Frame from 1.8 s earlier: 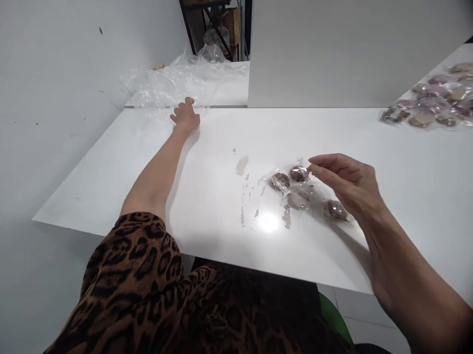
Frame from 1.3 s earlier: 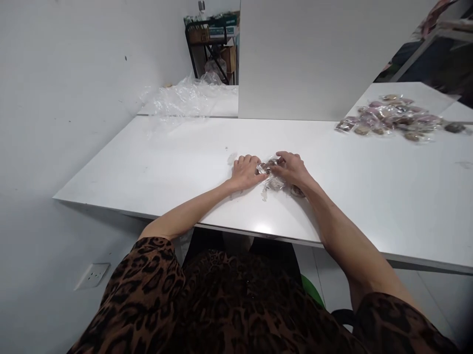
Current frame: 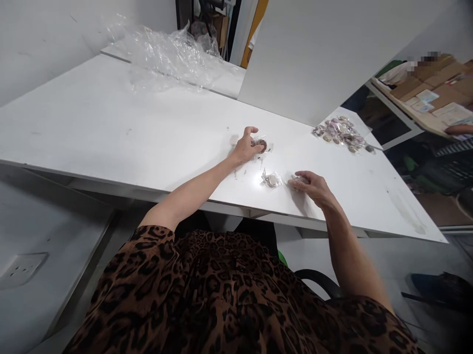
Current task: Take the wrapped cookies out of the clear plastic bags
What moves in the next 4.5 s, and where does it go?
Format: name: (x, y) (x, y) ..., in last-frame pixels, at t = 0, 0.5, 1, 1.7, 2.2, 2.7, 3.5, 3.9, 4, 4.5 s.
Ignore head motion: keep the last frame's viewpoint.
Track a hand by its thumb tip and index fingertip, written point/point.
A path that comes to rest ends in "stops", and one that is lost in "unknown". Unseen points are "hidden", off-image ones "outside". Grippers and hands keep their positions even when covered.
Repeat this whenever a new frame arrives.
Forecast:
pair of dark wrapped cookies: (259, 146) (260, 143) (260, 143) (250, 135) (253, 137) (261, 139) (284, 164) (319, 149) (336, 129) hidden
pair of brown wrapped cookies: (282, 181) (274, 179) (266, 171) (261, 165) (284, 182) (346, 128) hidden hidden hidden hidden
left hand: (261, 148)/(258, 133) (263, 141)/(256, 128) (264, 142)/(257, 130) (252, 134)/(242, 125) (255, 136)/(244, 126) (260, 140)/(249, 132) (280, 173)/(284, 149) (274, 153)/(274, 144) (272, 153)/(274, 144) (270, 152)/(277, 145)
right hand: (289, 182)/(294, 177) (268, 181)/(273, 174) (262, 177)/(264, 158) (256, 173)/(260, 168) (285, 184)/(283, 172) (341, 119)/(347, 120) (283, 167)/(274, 163) (317, 141)/(319, 147) (334, 130)/(335, 134) (283, 130)/(284, 132)

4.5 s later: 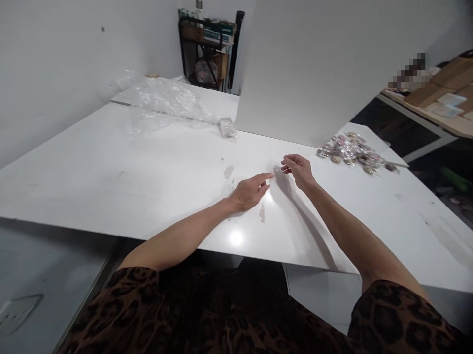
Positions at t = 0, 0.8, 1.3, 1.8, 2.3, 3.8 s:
clear plastic bag: (227, 128) (229, 138) (264, 176) (246, 165) (246, 172) (285, 180)
left hand: (266, 186)/(274, 177) (250, 163)/(258, 157) (258, 184)/(260, 171) (257, 165)/(242, 166) (249, 156)/(240, 163) (260, 170)/(251, 164)
right hand: (281, 158)/(283, 159) (237, 145)/(237, 144) (279, 170)/(278, 166) (255, 179)/(259, 171) (275, 164)/(279, 169) (306, 156)/(295, 162)

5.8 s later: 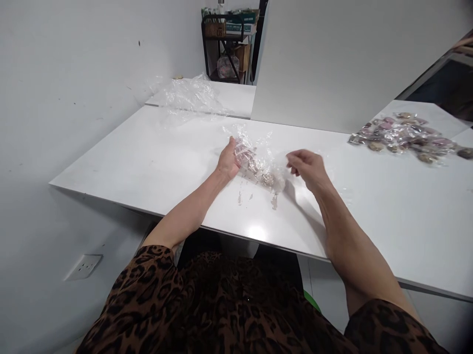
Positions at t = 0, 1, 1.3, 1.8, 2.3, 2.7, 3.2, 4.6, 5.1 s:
clear plastic bag: (256, 162) (276, 166) (275, 158) (274, 165) (277, 164) (287, 169) (293, 171) hidden hidden
round wrapped cookie: hidden hidden (250, 159) (240, 152) (236, 150) (243, 148) hidden (255, 183) (255, 183)
round wrapped cookie: hidden hidden (282, 166) (266, 163) (255, 162) (258, 160) hidden (278, 197) (278, 197)
left hand: (232, 133)/(243, 136) (267, 155)/(268, 161) (269, 167)/(269, 165) (259, 154)/(259, 155) (250, 149)/(247, 153) (252, 150)/(255, 151) (270, 169)/(270, 159) (259, 170)/(260, 155) (262, 149)/(252, 135)
right hand: (288, 156)/(290, 156) (286, 147)/(290, 153) (291, 141)/(297, 145) (273, 161)/(288, 158) (286, 175)/(293, 164) (280, 155)/(290, 160) (285, 142)/(286, 143) unknown

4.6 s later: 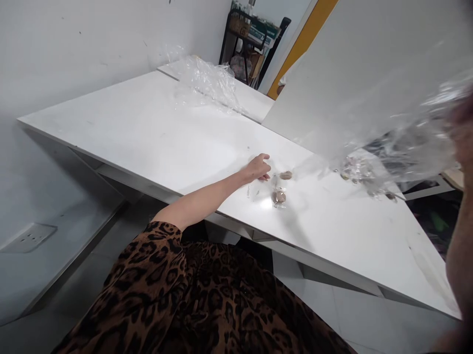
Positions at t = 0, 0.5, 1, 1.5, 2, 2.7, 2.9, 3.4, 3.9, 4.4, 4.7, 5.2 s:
clear plastic bag: hidden hidden (280, 123) (242, 102) (235, 123) (246, 135) (245, 124) (243, 137) (245, 142) (245, 144) (244, 143) (247, 136)
round wrapped cookie: (285, 175) (285, 175) (285, 175) (276, 179) (278, 194) (275, 252) (278, 256) (327, 172) stops
round wrapped cookie: (279, 197) (279, 197) (279, 197) (279, 197) (279, 197) hidden hidden hidden hidden hidden hidden (328, 210)
left hand: (268, 171)/(269, 158) (282, 153)/(272, 138) unknown

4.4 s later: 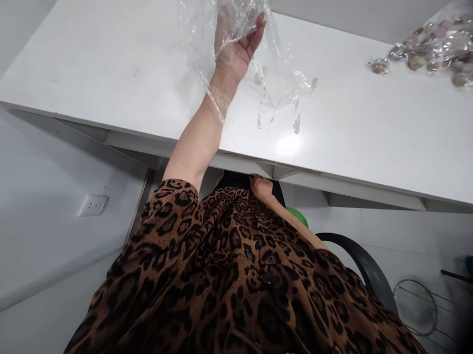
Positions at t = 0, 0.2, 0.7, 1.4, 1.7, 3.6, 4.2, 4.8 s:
clear plastic bag: (240, 49) (239, 48) (243, 26) (237, 43) (241, 45) (250, 60) (267, 61) outside
round wrapped cookie: hidden hidden (374, 117) (389, 65) hidden hidden hidden hidden
left hand: (215, 7)/outside (214, 9)/(243, 1) (221, 6)/(246, 6) (220, 11)/(242, 5) (219, 14)/(239, 9) (224, 23)/(242, 23) (258, 12)/(247, 21) outside
right hand: (252, 178)/(256, 180) (254, 180)/(254, 181) (423, 99)/(406, 127) (388, 50)/(407, 44) (353, 58)/(385, 42) (472, 11)/outside (307, 99)/(305, 80) (282, 106)/(274, 89)

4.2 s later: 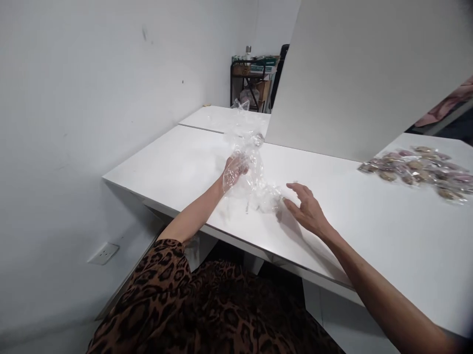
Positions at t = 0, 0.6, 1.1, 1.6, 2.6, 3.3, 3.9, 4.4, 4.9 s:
clear plastic bag: (248, 179) (197, 86) (220, 117) stops
clear plastic bag: (256, 141) (256, 141) (256, 141) (266, 150) (293, 177) (287, 177) (300, 189) (291, 184) (269, 178)
left hand: (247, 155)/(241, 158) (199, 87)/(192, 81) (233, 114)/(229, 112) unknown
right hand: (284, 199)/(283, 186) (268, 199)/(261, 188) (269, 201)/(259, 195) (274, 192)/(269, 189) (320, 170)/(313, 171) (298, 176)/(293, 178) (335, 164)/(330, 175) (340, 168)/(336, 172) (299, 172)/(297, 175)

